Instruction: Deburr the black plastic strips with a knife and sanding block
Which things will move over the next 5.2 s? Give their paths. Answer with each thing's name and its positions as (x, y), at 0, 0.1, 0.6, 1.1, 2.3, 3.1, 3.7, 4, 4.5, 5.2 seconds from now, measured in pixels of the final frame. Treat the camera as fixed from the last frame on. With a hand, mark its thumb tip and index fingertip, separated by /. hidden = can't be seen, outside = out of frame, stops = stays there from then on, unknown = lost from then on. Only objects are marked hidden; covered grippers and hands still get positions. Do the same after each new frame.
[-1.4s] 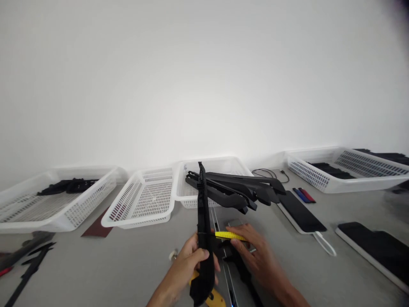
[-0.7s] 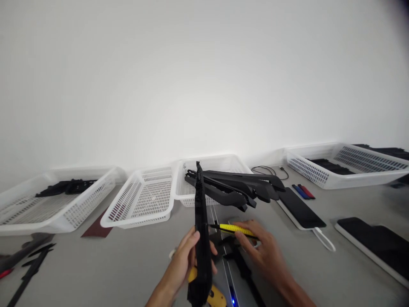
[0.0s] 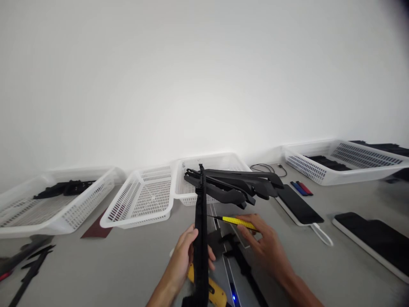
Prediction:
long black plastic strip: (201, 237) (201, 239) (201, 243) (204, 241) (198, 247) (199, 249) (199, 251) (201, 254) (202, 253) (198, 254)
yellow utility knife: (237, 222) (237, 223) (234, 231) (228, 237) (234, 234) (236, 226) (235, 237) (232, 234) (232, 233) (237, 234)
left hand: (199, 226)/(206, 235) (200, 228)/(207, 232) (196, 222)/(208, 233) (198, 224)/(203, 223) (199, 227)/(203, 227) (198, 224)/(205, 230) (197, 223)/(202, 240) (199, 225)/(205, 230) (201, 226)/(206, 229) (196, 225)/(195, 222)
right hand: (238, 224)/(233, 221) (237, 224)/(232, 221) (234, 230)/(230, 229) (230, 238)/(226, 239) (234, 236)/(230, 235) (236, 231)/(232, 229) (236, 237)/(234, 239) (235, 237)/(230, 233) (234, 236)/(230, 233) (237, 237)/(234, 236)

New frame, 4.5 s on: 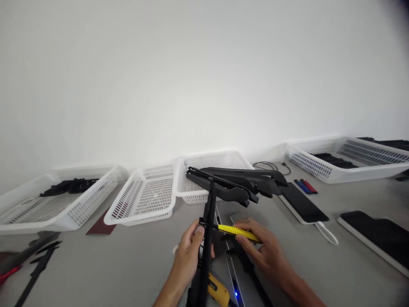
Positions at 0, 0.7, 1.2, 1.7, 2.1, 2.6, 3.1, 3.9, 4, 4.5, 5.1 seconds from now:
long black plastic strip: (205, 251) (201, 251) (201, 255) (201, 258) (202, 259) (203, 264) (204, 263) (206, 264) (206, 264) (206, 263) (201, 261)
yellow utility knife: (235, 231) (240, 232) (238, 230) (241, 231) (241, 222) (245, 224) (244, 224) (245, 224) (244, 223) (244, 224) (236, 235)
left hand: (204, 224)/(209, 226) (199, 223)/(197, 220) (195, 220)/(205, 226) (194, 224)/(202, 218) (196, 229)/(203, 220) (205, 235)/(206, 224) (205, 233)/(207, 227) (208, 234)/(209, 226) (208, 234)/(209, 226) (206, 233)/(208, 226) (196, 225)/(204, 218)
right hand: (237, 234)/(232, 231) (240, 234)/(237, 234) (238, 231)/(235, 230) (240, 231)/(237, 232) (241, 226)/(238, 225) (245, 224)/(241, 225) (244, 226)/(241, 224) (245, 225)/(243, 225) (245, 226)/(241, 224) (246, 226)/(243, 227) (236, 237)/(228, 228)

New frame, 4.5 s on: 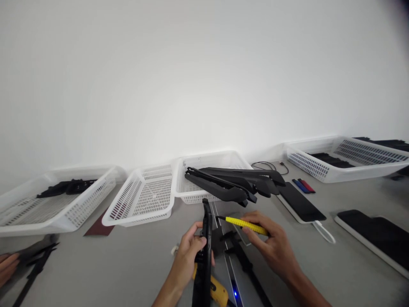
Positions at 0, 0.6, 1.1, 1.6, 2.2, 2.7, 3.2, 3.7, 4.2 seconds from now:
long black plastic strip: (204, 263) (200, 261) (205, 257) (202, 258) (201, 254) (198, 251) (196, 248) (198, 245) (197, 240)
yellow utility knife: (243, 223) (235, 235) (236, 235) (231, 240) (233, 237) (232, 239) stops
left hand: (205, 233)/(207, 226) (195, 225)/(202, 218) (192, 221)/(201, 217) (191, 220)/(202, 215) (193, 219)/(203, 227) (193, 220)/(204, 225) (193, 218)/(203, 231) (195, 223)/(197, 222) (194, 221)/(200, 222)
right hand: (244, 226)/(241, 227) (234, 237)/(227, 228) (236, 236)/(228, 233) (230, 243)/(220, 238) (232, 239)/(223, 233) (231, 243)/(224, 238) (230, 241)/(223, 237) (232, 244)/(226, 238) (229, 243)/(221, 236)

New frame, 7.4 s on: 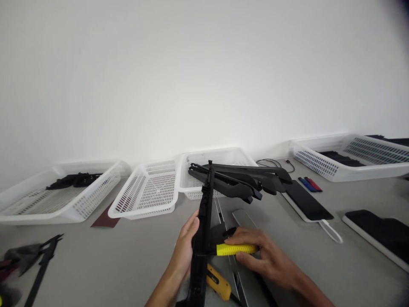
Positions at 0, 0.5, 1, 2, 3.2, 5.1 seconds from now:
long black plastic strip: (203, 235) (201, 236) (198, 237) (192, 227) (201, 221) (202, 220)
yellow utility knife: (233, 249) (233, 245) (234, 248) (229, 259) (256, 279) (257, 291)
right hand: (234, 252)/(223, 244) (234, 251)/(223, 243) (233, 249)/(222, 241) (227, 264)/(218, 258) (256, 284)/(245, 275) (257, 295)/(248, 284)

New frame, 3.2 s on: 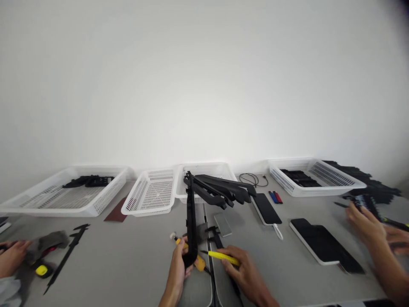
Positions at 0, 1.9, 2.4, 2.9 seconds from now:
yellow utility knife: (222, 257) (223, 266) stops
left hand: (186, 236)/(191, 238) (183, 250)/(191, 244) (186, 250)/(193, 245) (188, 251)/(193, 244)
right hand: (220, 258)/(216, 255) (222, 267)/(218, 262) unknown

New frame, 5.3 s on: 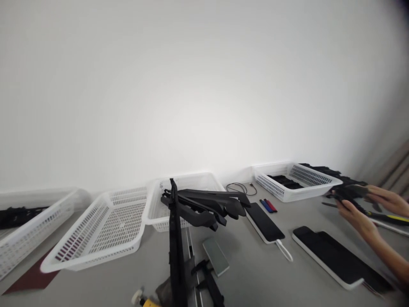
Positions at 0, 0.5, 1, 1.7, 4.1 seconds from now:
long black plastic strip: hidden hidden (171, 276) (169, 282) (185, 285)
right hand: (335, 209)/(311, 214) (309, 227)/(296, 222) outside outside outside

